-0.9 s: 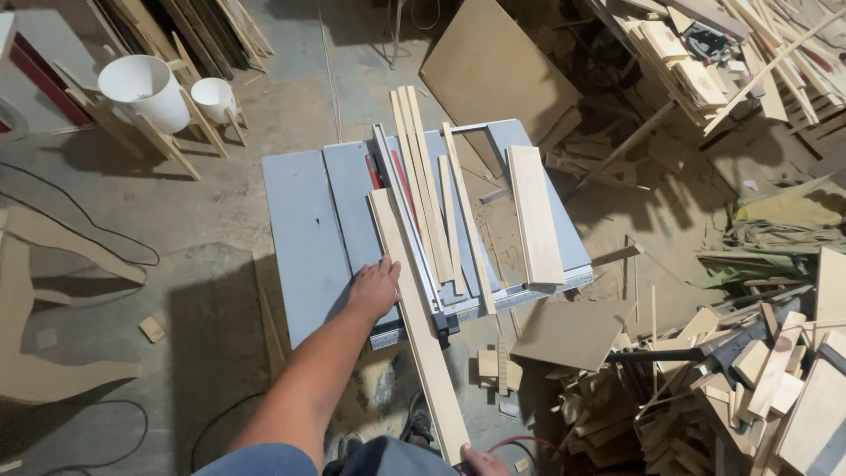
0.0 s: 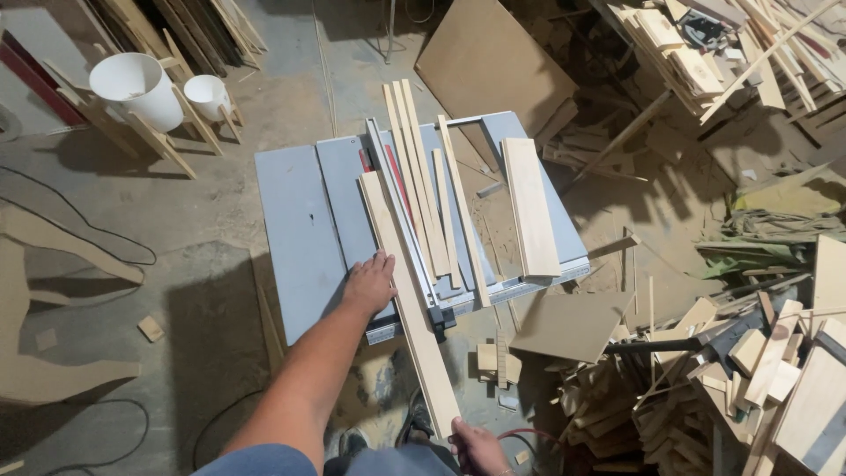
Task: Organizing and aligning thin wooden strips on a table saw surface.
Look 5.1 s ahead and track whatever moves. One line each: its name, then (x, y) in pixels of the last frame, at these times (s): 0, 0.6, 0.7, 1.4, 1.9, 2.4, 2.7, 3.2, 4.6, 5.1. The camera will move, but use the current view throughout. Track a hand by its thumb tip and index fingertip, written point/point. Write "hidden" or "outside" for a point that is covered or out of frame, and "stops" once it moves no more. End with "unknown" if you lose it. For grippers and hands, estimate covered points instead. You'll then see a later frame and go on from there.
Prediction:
long pale wooden board: (407, 297) (403, 289) (403, 288) (398, 274) (395, 266) (392, 259) (391, 256) (391, 251) (391, 233) (388, 235)
left hand: (396, 291)/(393, 254) (394, 289)/(391, 256) (394, 289)/(391, 255) (394, 288)/(389, 254) (393, 288)/(389, 254) (394, 288)/(389, 254) (393, 287)/(390, 254) (393, 287)/(389, 254) (423, 347)/(410, 286) (421, 350)/(407, 290)
right hand: (455, 416)/(451, 443) (451, 404)/(446, 428) (451, 402)/(443, 426) (445, 388)/(441, 409) (442, 377)/(439, 396) (439, 367)/(438, 387) (437, 364)/(438, 383) (435, 357)/(433, 375) (429, 332)/(421, 353) unknown

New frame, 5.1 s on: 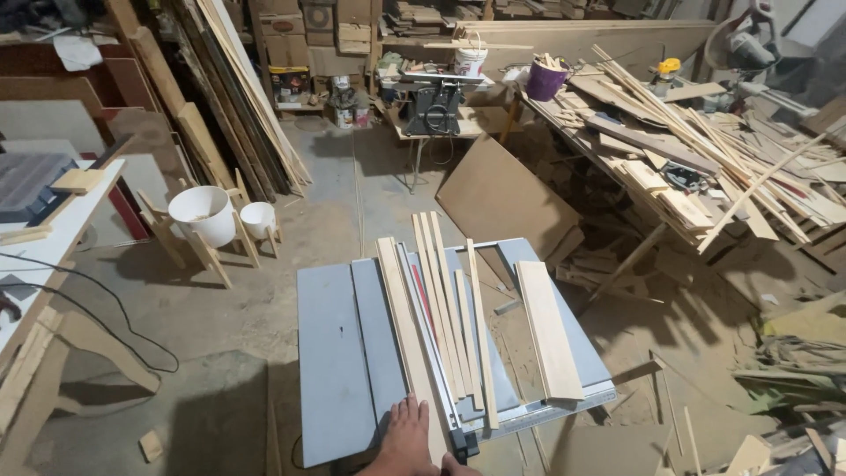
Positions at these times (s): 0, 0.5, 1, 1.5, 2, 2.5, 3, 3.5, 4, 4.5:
long pale wooden board: (411, 344) (407, 334) (404, 330) (401, 319) (400, 310) (403, 305) (406, 301) (403, 298) (401, 291) (399, 280)
left hand: (440, 469)/(427, 401) (431, 457)/(427, 407) (429, 443)/(425, 404) (428, 427)/(422, 394) (427, 424)/(420, 385) (426, 415)/(418, 377) (424, 408)/(417, 374) (422, 401)/(415, 368) (424, 393)/(415, 358) (419, 384)/(411, 354)

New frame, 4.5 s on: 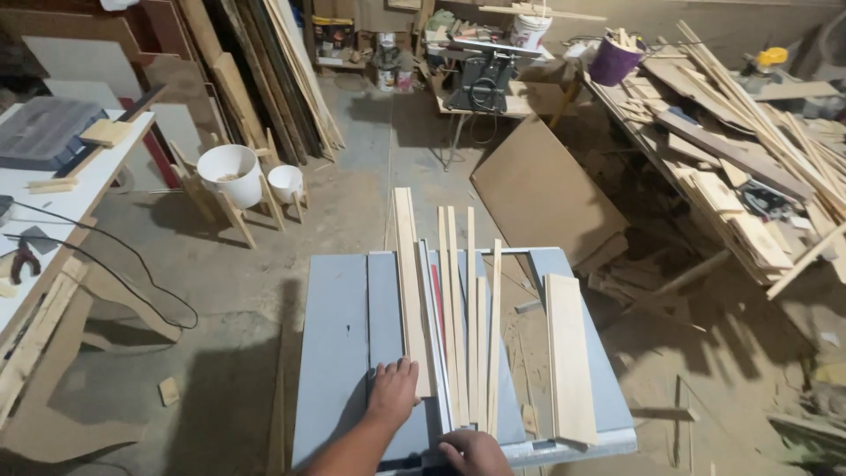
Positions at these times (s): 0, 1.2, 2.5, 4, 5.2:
long pale wooden board: (411, 284) (412, 265) (405, 260) (405, 249) (397, 227)
thin wooden strip: hidden hidden (416, 254) (414, 250) (410, 182)
left hand: (418, 399)/(414, 367) (416, 380)/(414, 342) (410, 365)/(408, 335) (393, 350)/(408, 325) (397, 315)/(399, 314)
right hand: (440, 444)/(437, 441) (437, 296)/(432, 293) (413, 234)/(418, 225) (410, 229)/(414, 229) (408, 189)/(408, 187)

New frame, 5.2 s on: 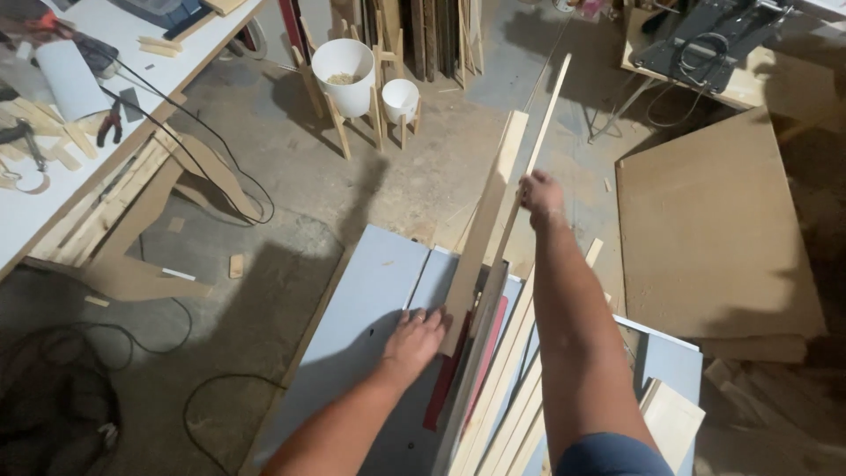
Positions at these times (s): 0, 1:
long pale wooden board: (484, 227) (474, 259)
thin wooden strip: (529, 172) (504, 362)
left hand: (436, 335)/(440, 333) (390, 342)/(395, 329)
right hand: (522, 179)/(525, 174) (497, 428)/(490, 434)

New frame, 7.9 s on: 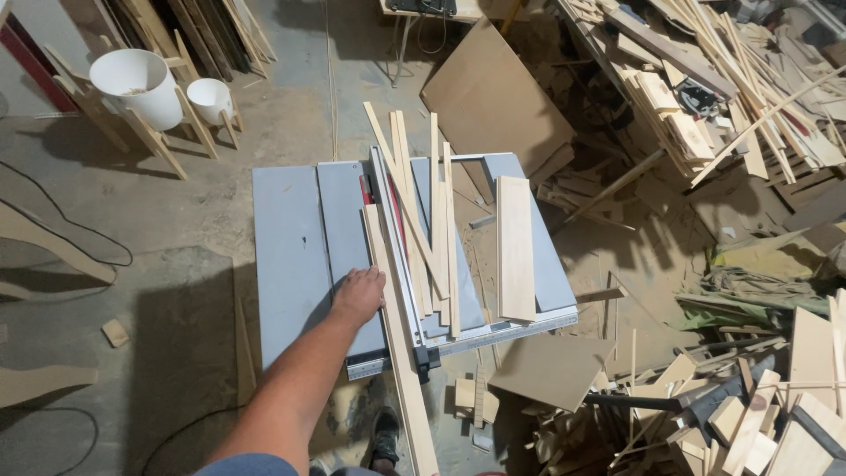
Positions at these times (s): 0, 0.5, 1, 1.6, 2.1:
long pale wooden board: (397, 337) (396, 334) (394, 324) (391, 313) (389, 306)

